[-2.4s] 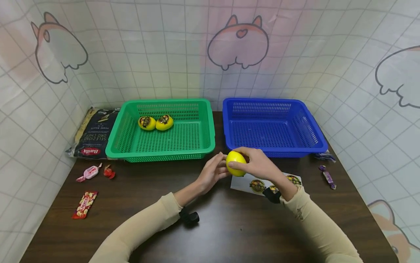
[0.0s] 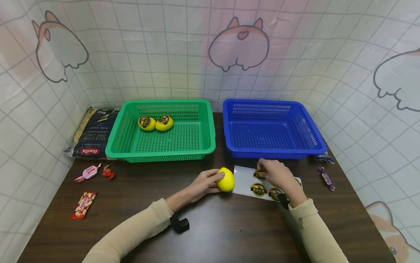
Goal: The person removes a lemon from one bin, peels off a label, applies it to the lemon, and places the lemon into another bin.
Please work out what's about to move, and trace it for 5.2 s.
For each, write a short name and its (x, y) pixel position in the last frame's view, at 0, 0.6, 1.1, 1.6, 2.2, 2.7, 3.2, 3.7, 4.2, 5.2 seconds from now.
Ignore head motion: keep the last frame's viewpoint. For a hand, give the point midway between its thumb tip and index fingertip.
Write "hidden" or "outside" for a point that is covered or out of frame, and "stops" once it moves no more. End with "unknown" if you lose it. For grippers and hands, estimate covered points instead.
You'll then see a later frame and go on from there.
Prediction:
round black and gold label sticker: (260, 175) (231, 176) (227, 180) (227, 182) (227, 180) (227, 182) (227, 177) (227, 178) (227, 178) (220, 181)
right hand: (256, 171) (231, 169) (227, 171) (226, 173) (226, 172) (226, 173) (224, 171) (225, 171) (227, 169) (224, 164)

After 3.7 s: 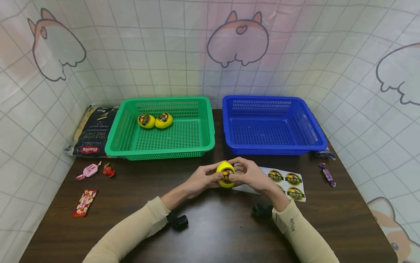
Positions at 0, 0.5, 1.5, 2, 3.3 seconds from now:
yellow lemon: (226, 175) (226, 175) (219, 176) (205, 151) (179, 124)
round black and gold label sticker: (227, 175) (227, 175) (220, 178) (207, 154) (183, 128)
left hand: (224, 166) (224, 165) (217, 166) (207, 142) (183, 120)
right hand: (225, 169) (227, 167) (223, 161) (217, 150) (210, 140)

